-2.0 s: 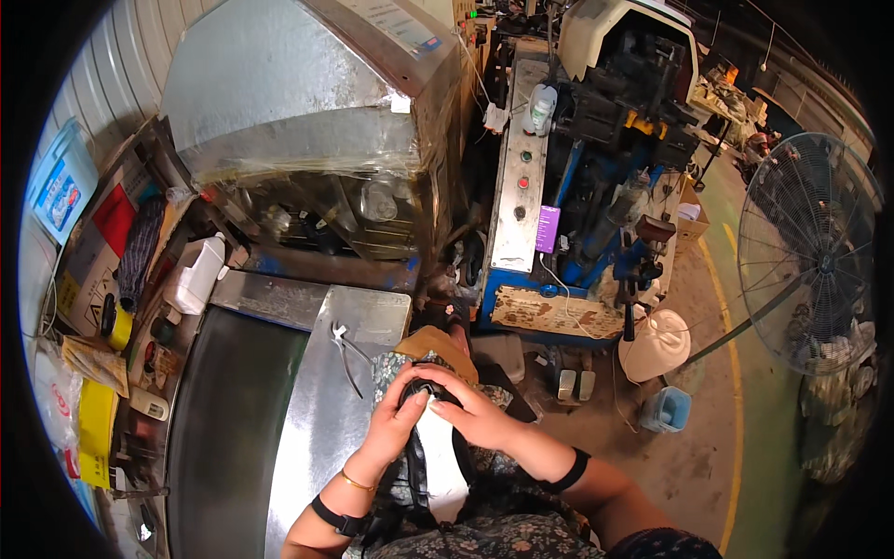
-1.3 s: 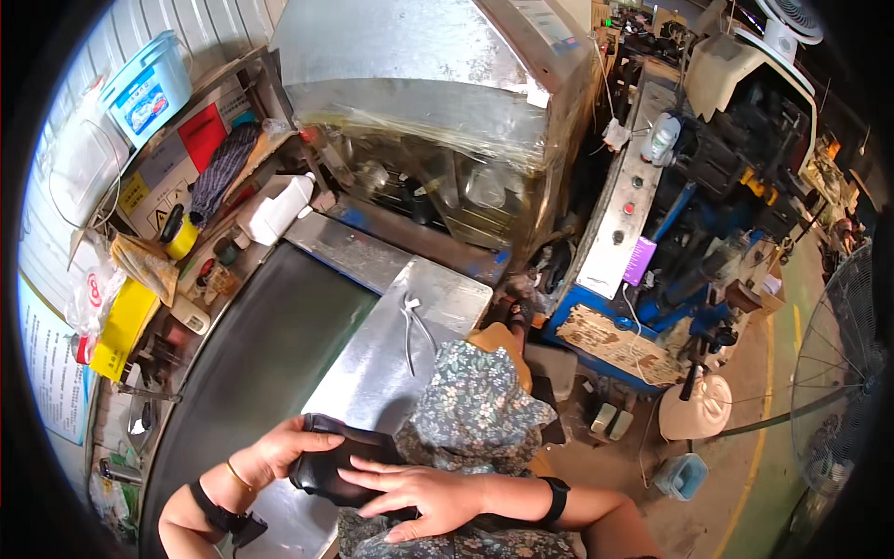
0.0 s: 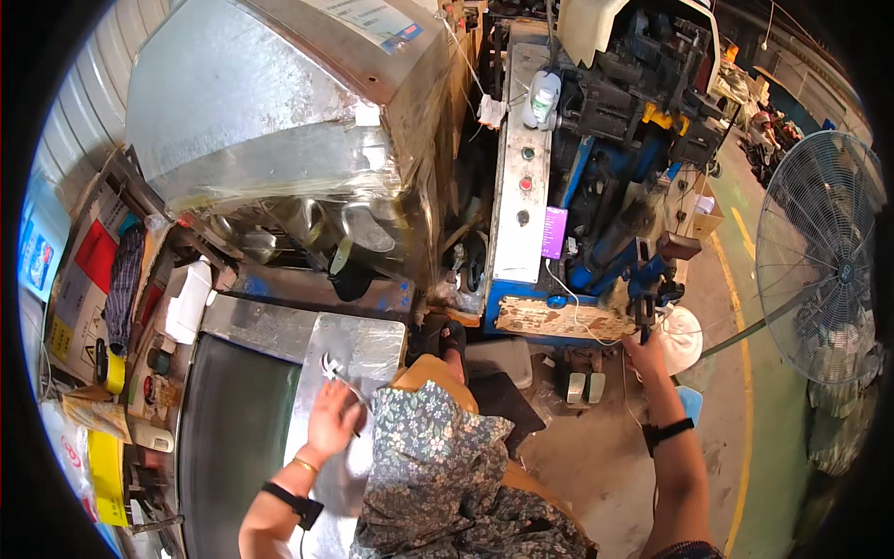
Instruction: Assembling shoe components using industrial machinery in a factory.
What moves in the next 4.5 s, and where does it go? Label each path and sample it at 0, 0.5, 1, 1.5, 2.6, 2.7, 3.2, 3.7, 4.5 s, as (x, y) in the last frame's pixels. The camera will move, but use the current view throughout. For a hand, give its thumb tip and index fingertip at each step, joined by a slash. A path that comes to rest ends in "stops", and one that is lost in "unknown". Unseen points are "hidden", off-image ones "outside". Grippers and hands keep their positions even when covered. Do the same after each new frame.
left hand: (356, 411)/(347, 388) (361, 443)/(354, 420) (363, 443)/(355, 420) (364, 441)/(351, 421) (372, 437)/(359, 415) stops
right hand: (630, 335)/(641, 333) (622, 333)/(625, 341) (625, 331)/(631, 337) (623, 328)/(630, 330) (642, 319)/(649, 316) (641, 318)/(648, 314) (639, 324)/(648, 317) (645, 318)/(651, 315) (640, 324)/(651, 317)

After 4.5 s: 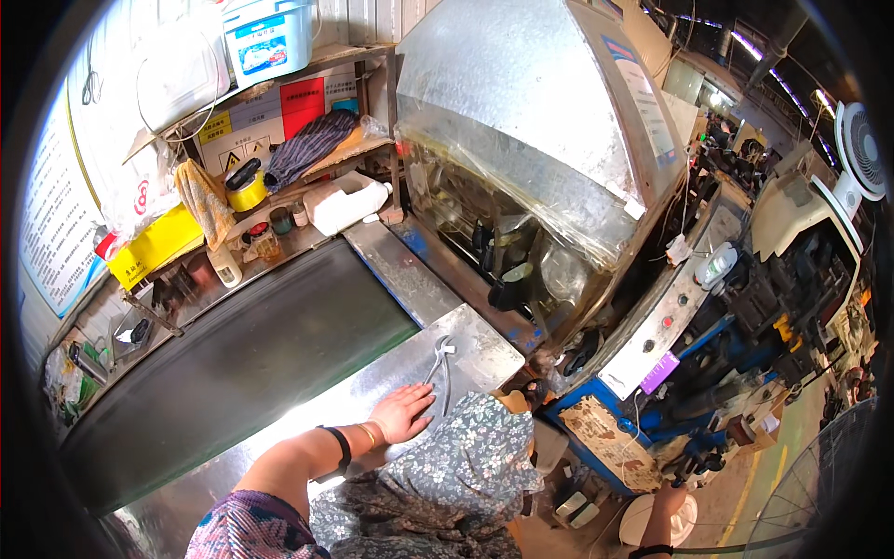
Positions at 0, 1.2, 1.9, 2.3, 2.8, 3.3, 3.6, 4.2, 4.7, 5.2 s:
right hand: (668, 482)/(679, 482) (664, 481)/(672, 485) (663, 480)/(669, 484) (662, 481)/(669, 485) (663, 481)/(670, 484) (662, 481)/(669, 483) (660, 478)/(660, 481) (663, 480)/(670, 482) stops

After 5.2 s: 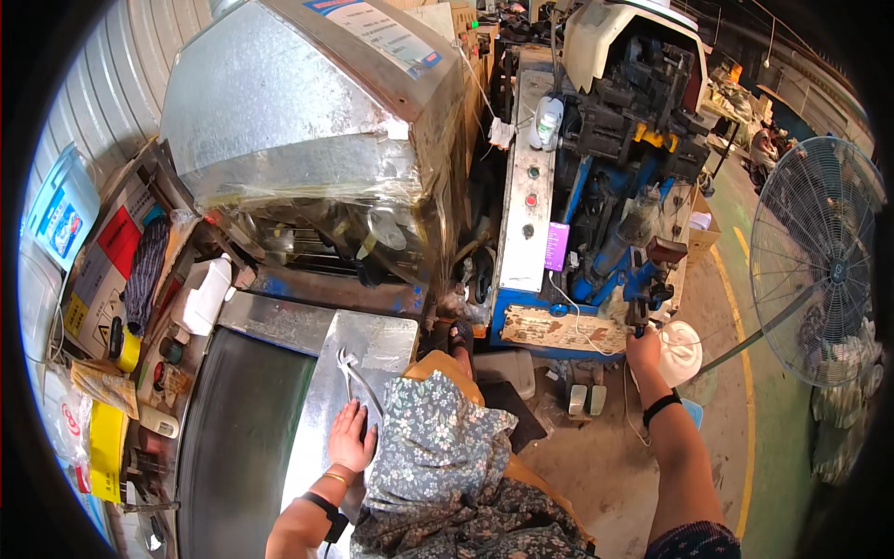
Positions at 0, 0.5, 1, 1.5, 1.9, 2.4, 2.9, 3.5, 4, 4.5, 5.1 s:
black shoe with white insole: hidden hidden hidden hidden hidden hidden outside outside outside (310, 525) (436, 477)
right hand: (632, 335)/(641, 333) (632, 335)/(640, 333) (633, 335)/(641, 334) (631, 335)/(641, 334) (633, 336)/(643, 333) (632, 339)/(641, 338) (610, 319)/(619, 310) (536, 319)/(534, 309) (512, 347)/(498, 346) (535, 396)/(522, 380) (423, 452)/(415, 413)

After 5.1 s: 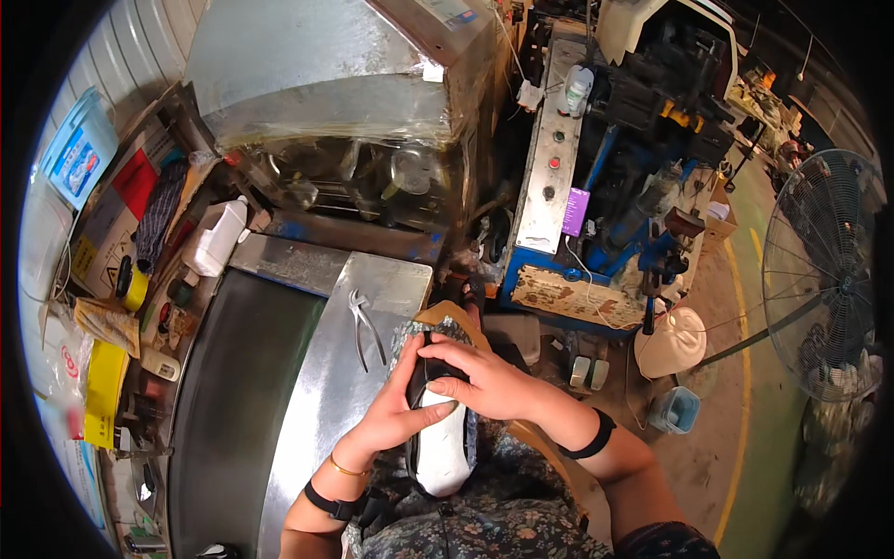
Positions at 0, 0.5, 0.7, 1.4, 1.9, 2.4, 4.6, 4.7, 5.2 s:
black shoe with white insole: (441, 419) (442, 406) (438, 404) (435, 420) (451, 403) (451, 422) (439, 428) (439, 427) (425, 436)
left hand: (450, 411)/(421, 340) (434, 384)/(423, 345) (430, 395)/(423, 352) (452, 420)/(422, 351) (441, 368)/(428, 316) (442, 386)/(420, 344) (446, 360)/(446, 340) (447, 359)/(446, 339) (407, 366)/(423, 341)
right hand: (431, 390)/(427, 350) (439, 377)/(432, 343) (444, 397)/(432, 350) (441, 399)/(431, 362) (488, 390)/(474, 385) (458, 397)/(464, 381) (452, 360)/(439, 338) (451, 360)/(441, 334) (425, 384)/(420, 341)

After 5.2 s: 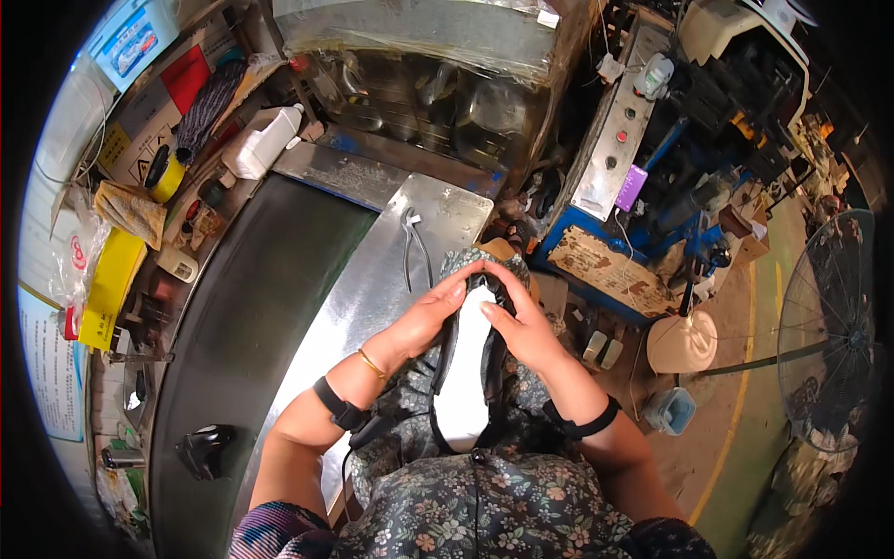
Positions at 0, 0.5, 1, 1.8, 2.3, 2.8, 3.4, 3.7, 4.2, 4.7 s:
black shoe with white insole: (467, 363) (377, 367) (352, 149) (412, 140) stops
black shoe with white insole: (207, 450) (207, 450) (207, 450) (207, 450) (250, 411) (257, 388) (461, 282) (524, 335) (525, 349) (528, 356)
left hand: (466, 285)/(481, 266) (329, 327)/(338, 332) (321, 152)/(314, 143) (209, 373)/(186, 354) (216, 407)/(201, 403) (231, 388)/(233, 390) (325, 415)/(315, 374) (498, 367)/(464, 265) (504, 337)/(479, 267) (482, 358)/(480, 276)
right hand: (480, 306)/(483, 263) (371, 400)/(359, 388) (437, 302)/(434, 295) (433, 302)/(435, 297) (431, 302)/(435, 298) (430, 302)/(430, 295) (420, 262)/(423, 230) (488, 330)/(493, 271) (498, 313)/(491, 275) (505, 330)/(507, 291)

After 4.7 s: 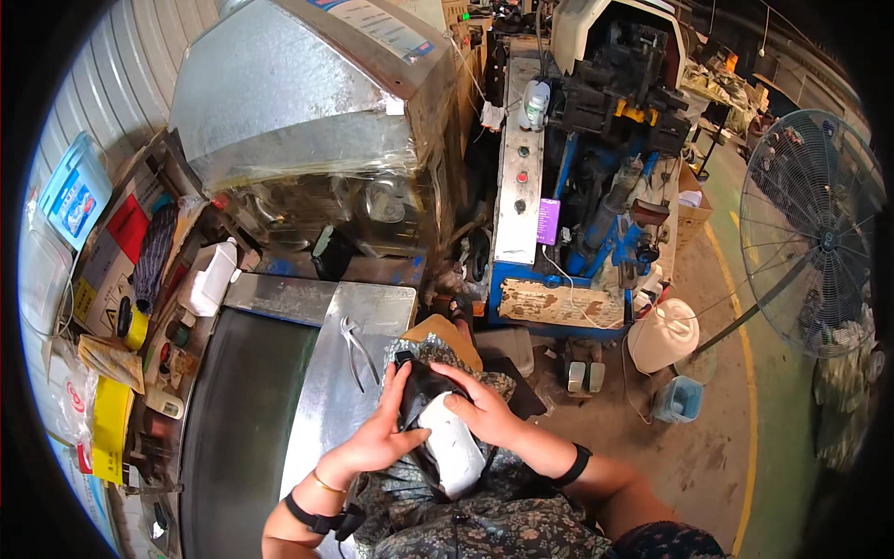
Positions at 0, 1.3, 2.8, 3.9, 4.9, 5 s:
black shoe with white insole: (443, 430) (427, 418) (438, 428) (265, 429) (262, 266) (262, 266)
left hand: (429, 436)/(405, 366) (360, 380)/(381, 358) (426, 389)/(422, 356) (240, 412)/(218, 378) (302, 410)/(294, 402) (308, 478)/(293, 468)
right hand: (440, 407)/(434, 372) (434, 407)/(440, 376) (443, 371)/(419, 358) (396, 374)/(391, 366) (401, 385)/(395, 384) (403, 382)/(398, 381)

